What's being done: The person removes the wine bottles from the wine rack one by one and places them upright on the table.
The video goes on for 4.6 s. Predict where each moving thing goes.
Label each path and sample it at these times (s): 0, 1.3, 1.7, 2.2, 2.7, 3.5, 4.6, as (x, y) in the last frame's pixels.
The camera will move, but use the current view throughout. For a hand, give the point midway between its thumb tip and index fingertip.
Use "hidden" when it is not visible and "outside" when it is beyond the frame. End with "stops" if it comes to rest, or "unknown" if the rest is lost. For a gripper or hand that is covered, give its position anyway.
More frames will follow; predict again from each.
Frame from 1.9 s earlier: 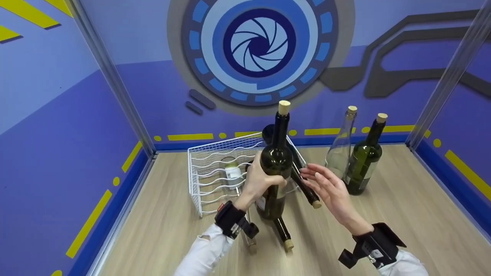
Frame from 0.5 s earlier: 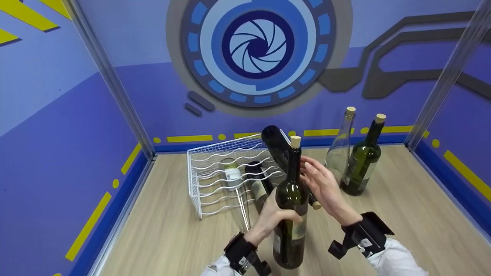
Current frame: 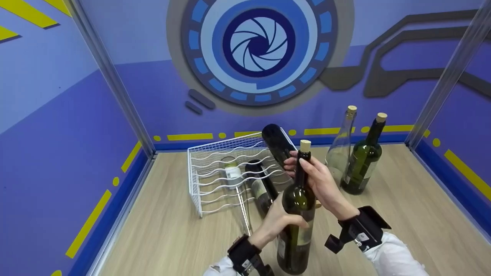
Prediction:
olive green wine bottle with label: (298, 212) (306, 222) (310, 222) (329, 218) (355, 209) (372, 188) (375, 178)
left hand: (306, 209) (314, 218) (316, 218) (310, 222) (300, 224) (294, 224) (291, 225)
right hand: (298, 160) (303, 175) (305, 179) (324, 175) (350, 167) (376, 153) (383, 148)

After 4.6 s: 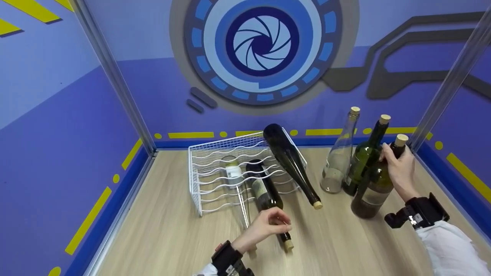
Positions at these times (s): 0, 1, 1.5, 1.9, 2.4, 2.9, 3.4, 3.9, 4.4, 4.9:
left hand: (292, 226) (288, 209) (288, 192) (283, 172) (286, 155) (290, 151) (294, 152) (294, 155) (289, 159) (283, 154)
right hand: (386, 150) (395, 148) (405, 148) (364, 176) (338, 205) (333, 212) (331, 214) (330, 215) (330, 217) (323, 213)

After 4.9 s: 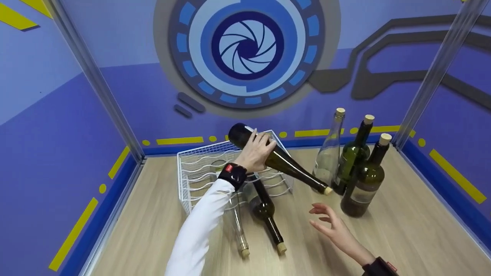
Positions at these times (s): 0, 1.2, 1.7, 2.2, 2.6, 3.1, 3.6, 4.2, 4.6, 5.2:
tall tapered brown wine bottle: (276, 157) (287, 157) (282, 173) (285, 180) (288, 186) (293, 190) (298, 193) (301, 196) (305, 197) (318, 193)
left hand: (272, 156) (285, 171) (288, 184) (291, 190) (293, 195) (299, 198) (304, 201) (306, 205) (310, 205) (300, 204)
right hand: (314, 214) (316, 209) (317, 206) (319, 187) (312, 168) (301, 150) (292, 149) (295, 155) (300, 158) (318, 155)

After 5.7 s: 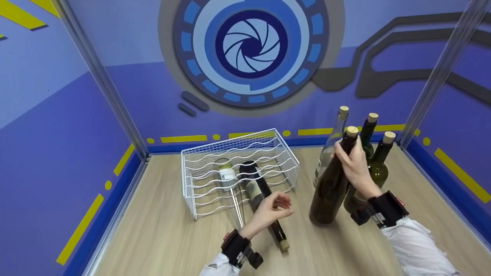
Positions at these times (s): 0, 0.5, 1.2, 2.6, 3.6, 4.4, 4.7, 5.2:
tall tapered brown wine bottle: (332, 182) (337, 177) (341, 175) stops
left hand: (293, 208) (289, 211) (292, 213) (250, 176) (188, 182) stops
right hand: (340, 144) (345, 143) (350, 141) (366, 132) (285, 195) (277, 218) (273, 223) (271, 223)

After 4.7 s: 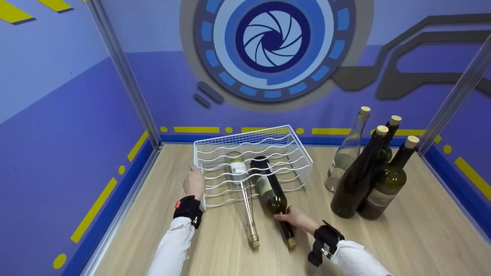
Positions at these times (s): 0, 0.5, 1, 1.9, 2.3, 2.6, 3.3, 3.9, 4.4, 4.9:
dark green wine bottle with label: (272, 195) (272, 194) (275, 190) (285, 195) (291, 200) (298, 203) (305, 207) stops
left hand: (199, 173) (199, 174) (199, 174) (198, 174) (198, 174) (198, 173) (199, 173) (198, 174) (196, 172) (239, 161)
right hand: (282, 220) (280, 220) (284, 215) (301, 220) (312, 224) (321, 225) (338, 219) (341, 214) stops

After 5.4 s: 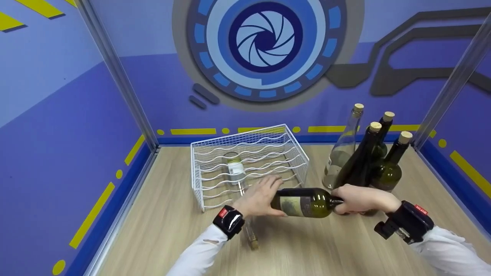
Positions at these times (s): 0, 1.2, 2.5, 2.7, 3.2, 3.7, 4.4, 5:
dark green wine bottle with label: (303, 202) (300, 205) (299, 182) (297, 179) (297, 177) (303, 183) (308, 188) (313, 190)
left hand: (287, 200) (291, 209) (295, 198) (297, 196) (303, 194) (307, 199) (312, 204) (308, 203)
right hand: (341, 211) (336, 213) (347, 142) (337, 145) (321, 145) (307, 142) (307, 146) (311, 151)

